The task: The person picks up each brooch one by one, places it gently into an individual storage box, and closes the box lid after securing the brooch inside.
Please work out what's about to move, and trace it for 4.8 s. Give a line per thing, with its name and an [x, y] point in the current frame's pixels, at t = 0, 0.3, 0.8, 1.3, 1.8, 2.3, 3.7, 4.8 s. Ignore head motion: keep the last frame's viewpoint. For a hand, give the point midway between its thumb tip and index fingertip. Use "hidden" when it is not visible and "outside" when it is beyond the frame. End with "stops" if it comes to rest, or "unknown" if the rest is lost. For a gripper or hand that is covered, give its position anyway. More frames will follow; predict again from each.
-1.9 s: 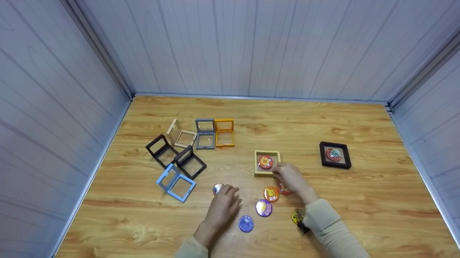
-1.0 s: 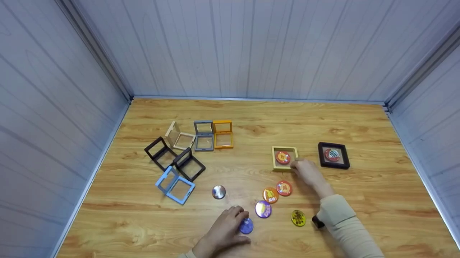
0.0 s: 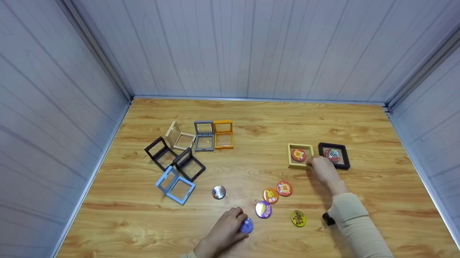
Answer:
round blue brooch: [246, 226] [246, 226] [246, 226] [245, 224] [244, 220] [241, 216] [233, 211] [224, 213]
left hand: [246, 226] [245, 226] [245, 226] [244, 224] [244, 219] [241, 216] [232, 210] [225, 211]
right hand: [306, 165] [310, 165] [312, 164] [312, 164] [307, 159] [291, 153] [252, 125] [228, 119]

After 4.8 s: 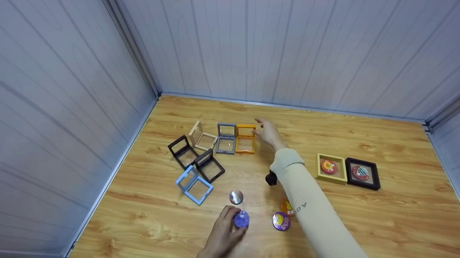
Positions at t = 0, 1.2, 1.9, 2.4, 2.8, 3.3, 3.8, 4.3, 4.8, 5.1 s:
round blue brooch: [241, 219] [246, 218] [251, 215] [257, 211] [262, 206] [266, 197] [266, 193] [268, 191] stops
orange display box: [246, 140] [253, 145] [262, 155] [267, 164] [268, 171] [270, 179] [271, 184] stops
left hand: [241, 218] [246, 217] [250, 214] [258, 210] [262, 205] [266, 196] [266, 191] [268, 189] stops
right hand: [252, 123] [258, 131] [268, 141] [273, 150] [275, 157] [276, 164] [277, 171] stops

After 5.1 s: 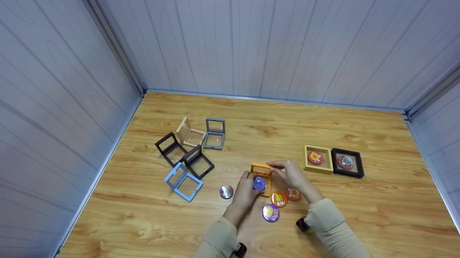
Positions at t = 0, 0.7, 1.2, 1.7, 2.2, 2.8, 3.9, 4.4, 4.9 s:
round blue brooch: [259, 183] [259, 183] [259, 184] [259, 184] [259, 184] [259, 184] [259, 184] [264, 180] [276, 171]
orange display box: [261, 180] [261, 180] [260, 180] [260, 181] [260, 183] [260, 184] [260, 184] [264, 180] [277, 171]
left hand: [258, 181] [256, 179] [250, 181] [248, 189] [249, 190] [250, 189] [249, 189] [247, 186] [238, 187]
right hand: [266, 166] [266, 166] [266, 167] [266, 167] [265, 172] [263, 186] [261, 193] [266, 188] [279, 180]

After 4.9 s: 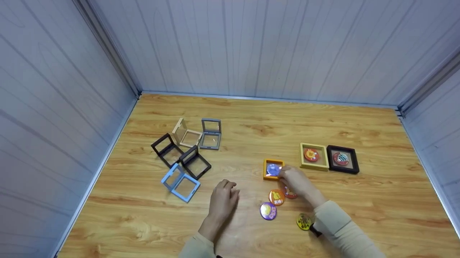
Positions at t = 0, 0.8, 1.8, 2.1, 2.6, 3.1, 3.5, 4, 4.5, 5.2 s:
round blue brooch: [273, 170] [283, 159] [284, 152] stops
orange display box: [274, 170] [283, 159] [284, 152] stops
light blue display box: [182, 183] [182, 183] [182, 183] [182, 184] [183, 184] [184, 186] [187, 188] [193, 190] [200, 191] [205, 191]
round red and orange brooch: [290, 191] [290, 191] [290, 191] [290, 191] [290, 191] [290, 191] [290, 190] [290, 191] [285, 190] [259, 189]
left hand: [235, 186] [194, 184] [165, 179] [164, 179] [163, 179] [165, 182] [169, 185] [174, 188] [182, 189] [187, 189]
right hand: [275, 178] [286, 167] [286, 158] [287, 155] [286, 167] [287, 186] [286, 188] [285, 188] [281, 188] [254, 188]

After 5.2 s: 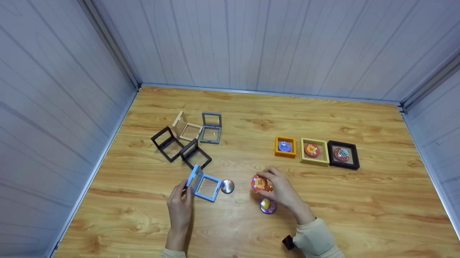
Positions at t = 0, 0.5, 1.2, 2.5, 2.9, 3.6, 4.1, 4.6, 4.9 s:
round red and orange brooch: [259, 183] [241, 181] [220, 183] [207, 187] stops
left hand: [187, 182] [187, 182] [188, 182] [187, 183] [188, 183] [188, 183] [191, 184] [201, 190] [207, 194]
right hand: [254, 182] [236, 180] [214, 180] [201, 185] [202, 185] [212, 181] stops

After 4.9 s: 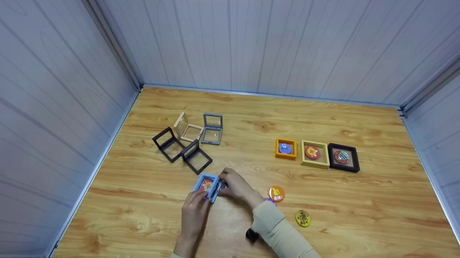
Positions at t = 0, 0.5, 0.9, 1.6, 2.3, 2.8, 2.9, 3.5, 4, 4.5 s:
light blue display box: [208, 188] [208, 188] [207, 187] [208, 188] [212, 178] [218, 175] [220, 174] [235, 163] [247, 155] [254, 150]
round red and orange brooch: [208, 187] [208, 187] [208, 187] [208, 187] [213, 176] [218, 174] [220, 173] [235, 162] [247, 154] [255, 149]
left hand: [207, 195] [210, 198] [210, 198] [210, 198] [213, 188] [205, 178] [201, 175] [185, 159] [182, 151] [183, 150]
right hand: [213, 185] [213, 185] [214, 185] [216, 182] [220, 177] [225, 176] [227, 175] [240, 167] [250, 160] [258, 155]

